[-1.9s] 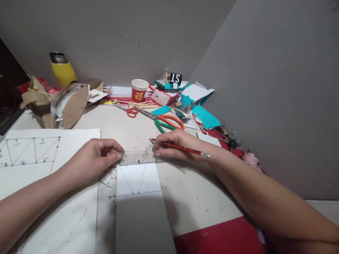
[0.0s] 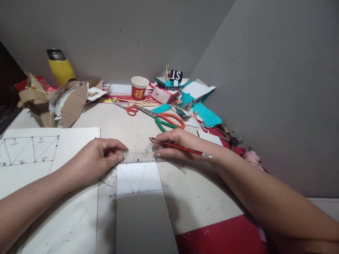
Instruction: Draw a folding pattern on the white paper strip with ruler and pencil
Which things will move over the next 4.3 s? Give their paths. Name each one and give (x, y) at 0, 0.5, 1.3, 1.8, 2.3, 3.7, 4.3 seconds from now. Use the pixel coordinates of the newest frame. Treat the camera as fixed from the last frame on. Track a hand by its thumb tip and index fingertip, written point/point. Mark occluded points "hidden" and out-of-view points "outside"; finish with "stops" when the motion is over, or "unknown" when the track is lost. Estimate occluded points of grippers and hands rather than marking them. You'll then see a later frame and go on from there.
red and black pencil: (180, 148) (213, 148) (183, 168) (182, 170) (182, 172) (181, 169) (181, 169)
right hand: (155, 155)/(158, 155) (163, 135)/(146, 134) (153, 166)/(150, 170) stops

